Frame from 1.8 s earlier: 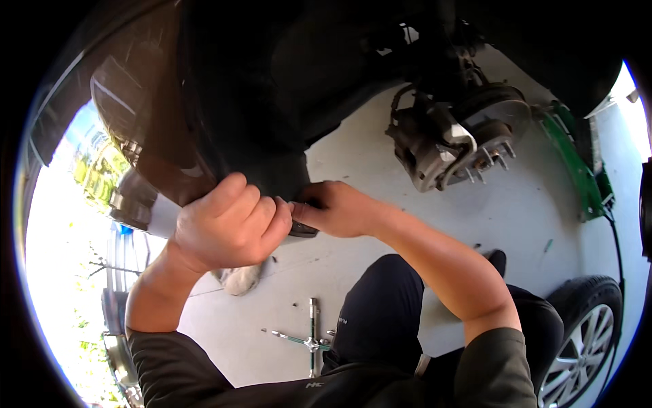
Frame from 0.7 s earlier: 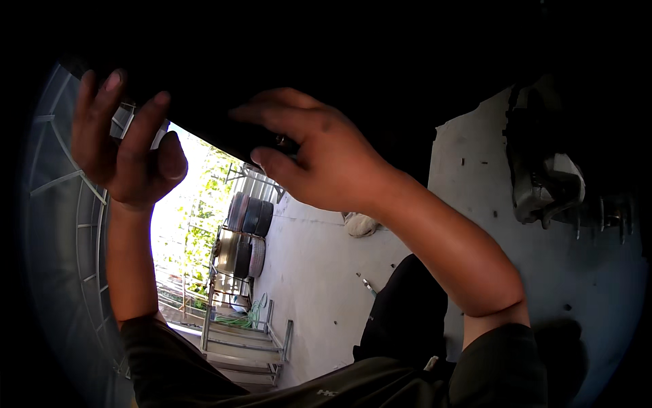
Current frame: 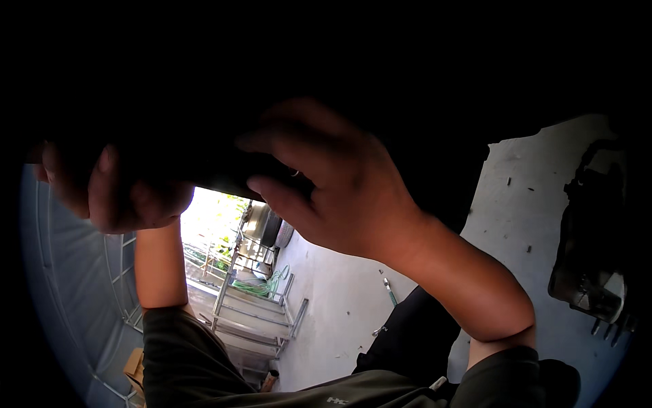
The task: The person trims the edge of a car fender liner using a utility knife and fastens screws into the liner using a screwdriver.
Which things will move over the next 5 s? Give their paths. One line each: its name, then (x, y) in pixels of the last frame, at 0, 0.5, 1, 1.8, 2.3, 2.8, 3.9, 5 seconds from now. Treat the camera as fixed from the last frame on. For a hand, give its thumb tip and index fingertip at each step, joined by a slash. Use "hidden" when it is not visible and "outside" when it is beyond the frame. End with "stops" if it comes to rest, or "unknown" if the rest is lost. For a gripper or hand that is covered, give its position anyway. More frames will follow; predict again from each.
small metal socket: (296, 174) (282, 183) (268, 193) hidden hidden hidden (511, 285) (524, 311)
left hand: (133, 181)/(103, 134) (122, 188)/(96, 145) (131, 180)/(56, 190) (122, 180)/(76, 132) (144, 209)/(151, 129) (159, 228)/(166, 150) unknown
right hand: (263, 186)/(253, 144) (242, 178)/(258, 155) (247, 174)/(244, 154) (261, 171)/(259, 154) (246, 185)/(240, 167) (251, 191)/(239, 166) (507, 282)/(509, 286) (524, 325)/(540, 322)

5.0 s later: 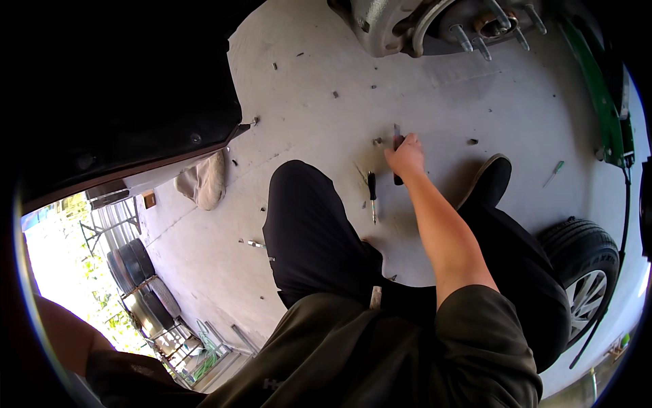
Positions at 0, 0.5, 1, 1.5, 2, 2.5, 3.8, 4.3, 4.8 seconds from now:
red and black utility knife: (398, 153) (293, 119) hidden hidden hidden hidden hidden hidden hidden
right hand: (390, 151)/(402, 137) (263, 91)/(247, 84) unknown

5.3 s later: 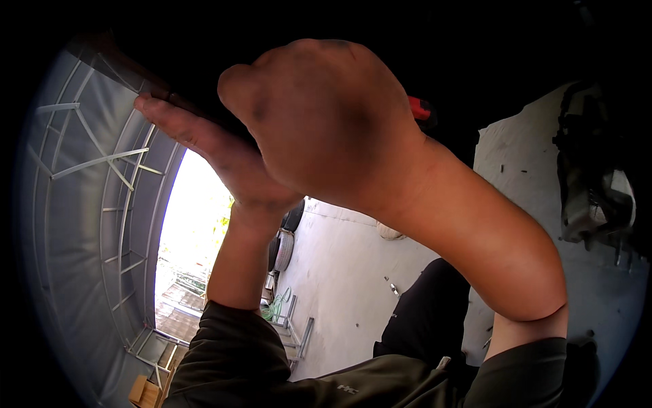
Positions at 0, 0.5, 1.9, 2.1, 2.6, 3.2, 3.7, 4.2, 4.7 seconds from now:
red and black utility knife: (416, 109) (422, 104) hidden hidden hidden (399, 78) (348, 126) (326, 110) (394, 91)
left hand: (326, 132)/(152, 116) (332, 144)/(158, 116) (302, 164)/(241, 117) (301, 134)/(267, 109) (277, 119)/(277, 115) (271, 113)/(277, 112) (268, 155)/(255, 124) (290, 138)/(294, 133) (244, 172)/(260, 119)
right hand: (193, 123)/(270, 131) (246, 118)/(264, 113) (294, 95)/(296, 94) (307, 105)/(304, 95) (306, 104)/(308, 97) outside (381, 34)/(358, 20) (373, 77)/(344, 16) (341, 79)/(323, 23)

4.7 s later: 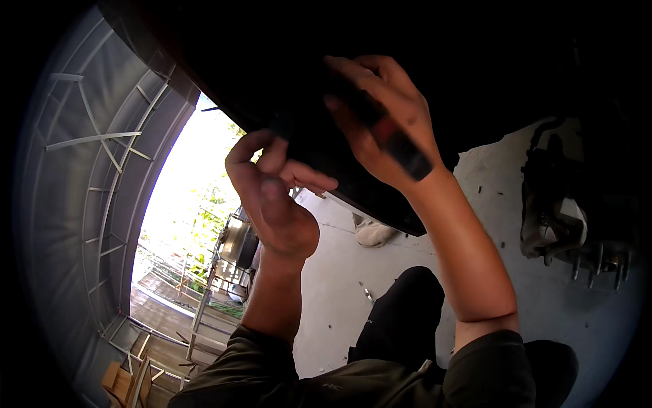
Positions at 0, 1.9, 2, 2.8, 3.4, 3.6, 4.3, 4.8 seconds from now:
red and black utility knife: (382, 124) (393, 116) (393, 115) (368, 49) (376, 62) (382, 78) (394, 88) (390, 88)
left hand: (264, 176)/(275, 134) (281, 136)/(287, 137) (282, 137)/(287, 138) (295, 139)/(292, 138) (277, 139)/(288, 135) (286, 139)/(289, 131) (289, 138)/(282, 132) (283, 138)/(283, 132)
right hand: (342, 109)/(335, 62) (295, 136)/(291, 114) (295, 136)/(290, 114) (282, 112)/(310, 136) (298, 100)/(321, 148) (311, 97)/(308, 122) (305, 118)/(303, 107) (296, 121)/(294, 108)

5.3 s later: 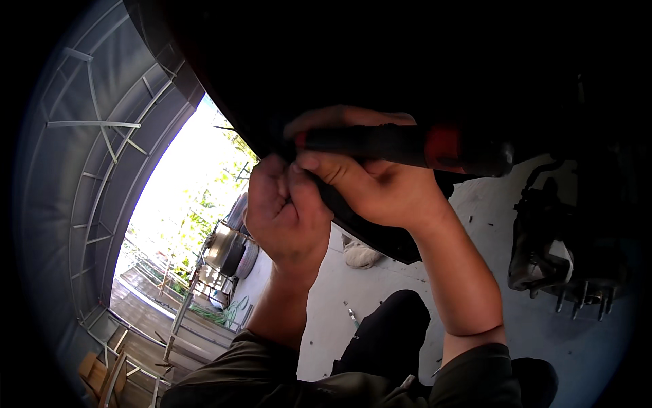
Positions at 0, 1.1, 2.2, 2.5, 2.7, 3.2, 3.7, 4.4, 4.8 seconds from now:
red and black utility knife: (402, 146) (398, 90) (409, 117) (408, 118) (406, 114) (407, 121) (407, 120) (398, 97) (400, 102)
left hand: (293, 166)/(294, 160) (296, 166)/(292, 159) (291, 163)/(291, 153) (291, 166)/(293, 155) (293, 163)/(291, 154) (293, 166)/(293, 157) (292, 164)/(291, 155) (291, 168)/(291, 157) (326, 175)/(288, 148)
right hand: (303, 158)/(299, 138) (319, 152)/(307, 131) (314, 156)/(309, 135) (306, 156)/(305, 142) (303, 151)/(302, 143) (314, 154)/(309, 133) (307, 155)/(302, 136) (294, 143)/(317, 172) (297, 127)/(318, 179)

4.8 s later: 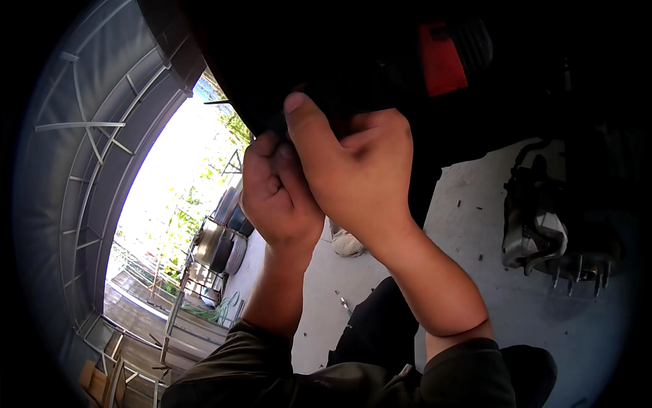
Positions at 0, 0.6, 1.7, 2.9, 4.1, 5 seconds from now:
red and black utility knife: (392, 76) (416, 134) (406, 102) (392, 150) (408, 247) (420, 265)
left hand: (318, 153)/(279, 128) (308, 166)/(271, 119) (302, 167)/(285, 123) (291, 164)/(290, 127) (347, 177)/(295, 117) (356, 166)/(329, 100)
right hand: (291, 100)/(311, 153) (340, 112)/(333, 104) (318, 115)/(312, 102) (302, 147)/(296, 118) (374, 199)/(377, 159) (390, 251)/(449, 155)

